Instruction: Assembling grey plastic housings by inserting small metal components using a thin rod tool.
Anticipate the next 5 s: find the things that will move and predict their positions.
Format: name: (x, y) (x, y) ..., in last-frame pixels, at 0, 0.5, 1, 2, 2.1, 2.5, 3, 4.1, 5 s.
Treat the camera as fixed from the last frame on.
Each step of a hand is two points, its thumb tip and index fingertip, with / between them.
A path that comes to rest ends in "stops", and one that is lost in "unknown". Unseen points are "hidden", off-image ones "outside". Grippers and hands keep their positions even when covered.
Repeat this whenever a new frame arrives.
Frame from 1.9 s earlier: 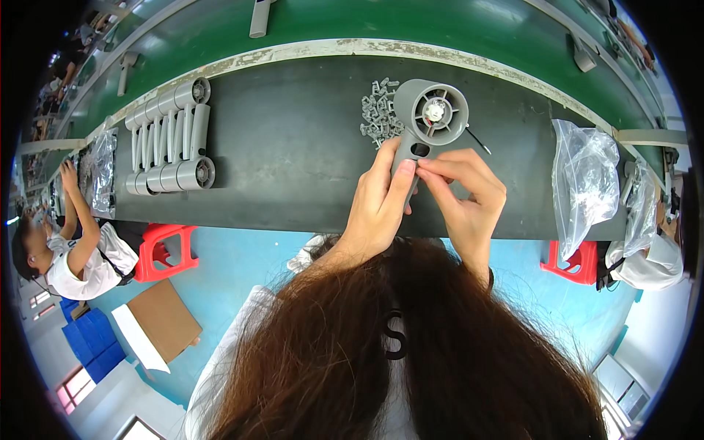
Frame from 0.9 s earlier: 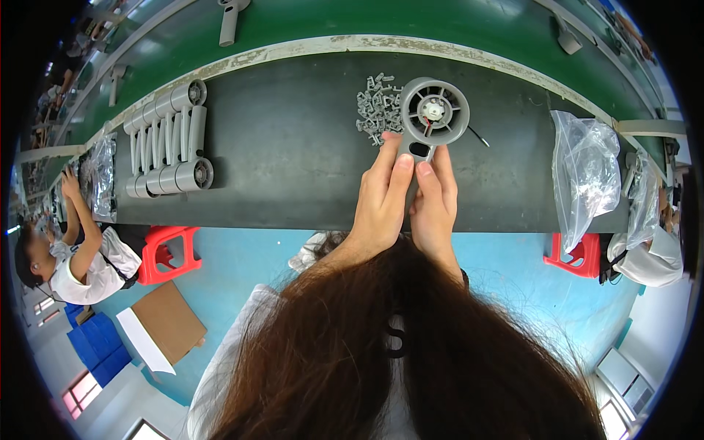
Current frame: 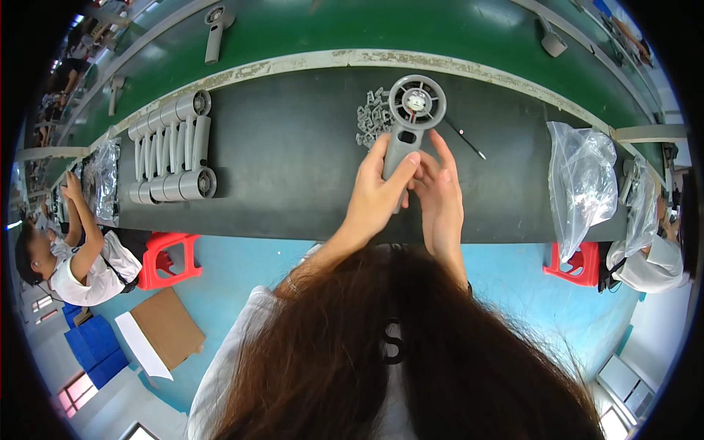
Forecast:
grey handheld fan housing: (409, 130) outside (304, 22) stops
grey handheld fan housing: (551, 40) (551, 40) (537, 27) (382, 139) (376, 137) (367, 135) (374, 133) (398, 142) (407, 150)
small grey clip: hidden hidden hidden hidden (415, 136) (418, 135) (411, 156) (416, 164) (408, 167)
left hand: (418, 155)/(412, 145) (374, 21)/(350, 7) (369, 35)/(354, 13) (403, 160)/(396, 143) (397, 157)/(387, 140) (394, 160)/(375, 137) (408, 167)/(384, 134) (405, 172)/(399, 141) (400, 163)/(410, 146)
right hand: (446, 168)/(433, 137) (470, 173)/(450, 157) (520, 26)/(559, 45) (426, 129)/(426, 120) (420, 141)/(422, 128) (424, 138)/(427, 130) (417, 164)/(423, 157) (424, 173)/(427, 160) (411, 179)/(412, 162)

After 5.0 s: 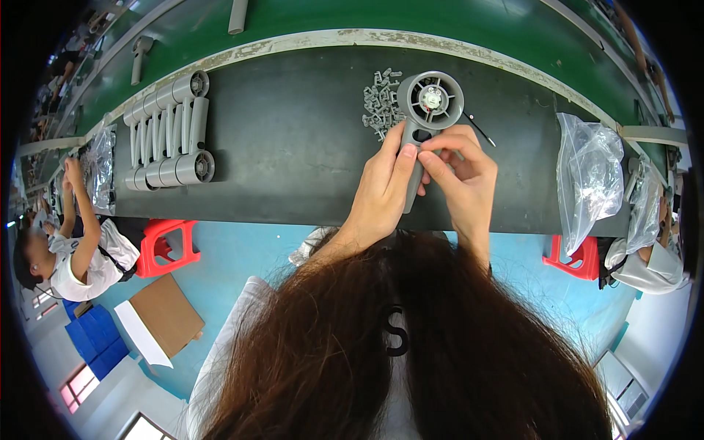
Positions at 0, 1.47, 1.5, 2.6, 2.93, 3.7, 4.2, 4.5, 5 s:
grey handheld fan housing: (422, 128) (426, 132) (426, 133) (456, 164) (488, 206) (488, 198) (444, 142) stops
small grey clip: (419, 147) hidden hidden hidden hidden hidden (432, 180) (430, 173) (430, 173)
left hand: (411, 143)/(421, 126) (413, 150)/(415, 125) (413, 150)/(415, 125) (454, 223)/(406, 114) (460, 272)/(431, 135) (458, 258)/(428, 148) (454, 243)/(391, 114) (459, 226)/(386, 112) (420, 169)/(404, 126)
right hand: (422, 161)/(424, 143) (425, 157)/(443, 126) (426, 156)/(445, 126) (395, 194)/(410, 158) (394, 236)/(409, 194) (397, 245)/(426, 193) (419, 197)/(465, 143) (425, 180)/(438, 170) (426, 182)/(448, 161)

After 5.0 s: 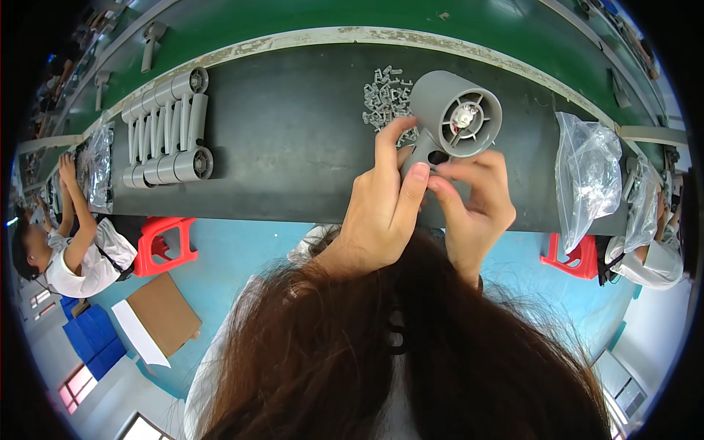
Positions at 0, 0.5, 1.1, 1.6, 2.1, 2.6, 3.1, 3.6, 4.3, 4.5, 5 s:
grey handheld fan housing: (444, 134) (453, 144) (452, 169) (424, 130) (433, 94) (425, 106) (432, 114) (434, 116) (455, 118) (466, 100) outside
left hand: (423, 166)/(406, 124) (427, 187)/(424, 144) (425, 223)/(416, 179) (409, 167)/(407, 149) (406, 118)/(394, 97) (448, 170)/(438, 106) (464, 176)/(454, 136) (414, 135)/(423, 110) (408, 150)/(411, 122) (437, 156)/(419, 117) outside
right hand: (427, 179)/(450, 158) (440, 189)/(436, 141) (428, 206)/(440, 167) (439, 166)/(414, 138) (421, 111)/(402, 98) (416, 140)/(422, 102) (436, 157)/(418, 135) (476, 139)/(414, 113) (438, 142)/(428, 120) (442, 118)/(426, 96) (560, 40)/(580, 52)

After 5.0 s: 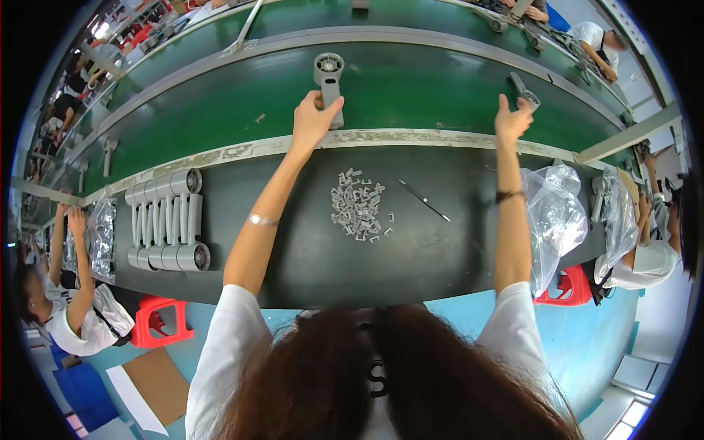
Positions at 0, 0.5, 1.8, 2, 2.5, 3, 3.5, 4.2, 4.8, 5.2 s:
grey handheld fan housing: (331, 88) (312, 80) (162, 129) stops
grey handheld fan housing: (525, 92) (512, 90) (308, 210) (326, 213) (344, 221) (354, 226) (361, 236) (369, 243) (366, 243) (363, 241)
small grey clip: hidden hidden (375, 209) (377, 228) (382, 236) (381, 228) (376, 242) hidden hidden hidden
left hand: (342, 99)/(327, 98) (321, 90)/(301, 87) (356, 224)/(342, 209) (369, 232)/(355, 213) (382, 241)/(365, 222) (363, 232)/(371, 229) (364, 238)/(376, 218) (372, 252)/(377, 224) (372, 253)/(372, 225) (367, 245)/(382, 227)
right hand: (499, 93)/(520, 97) (510, 87)/(530, 100) (382, 215)/(384, 204) (382, 233)/(385, 223) (388, 235)/(384, 226) (392, 236)/(390, 221) (388, 248)/(385, 238) (388, 248)/(388, 214) (391, 251)/(384, 218) (403, 245)/(393, 218)

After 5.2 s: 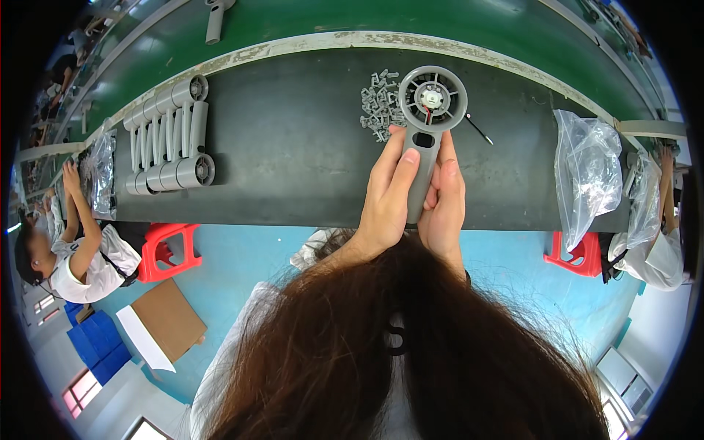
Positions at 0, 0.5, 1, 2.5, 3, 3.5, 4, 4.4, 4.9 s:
grey handheld fan housing: (426, 130) (453, 142) (503, 149) (424, 131) (392, 57) outside outside stops
left hand: (412, 149)/(430, 132) (434, 187)/(410, 121) (361, 151)/(351, 106) (414, 145)/(439, 143) (412, 85)/(395, 70) outside unknown
right hand: (453, 158)/(437, 128) (420, 163)/(412, 145) (476, 148)/(463, 142) (493, 160)/(474, 127) (510, 154)/(491, 128) unknown

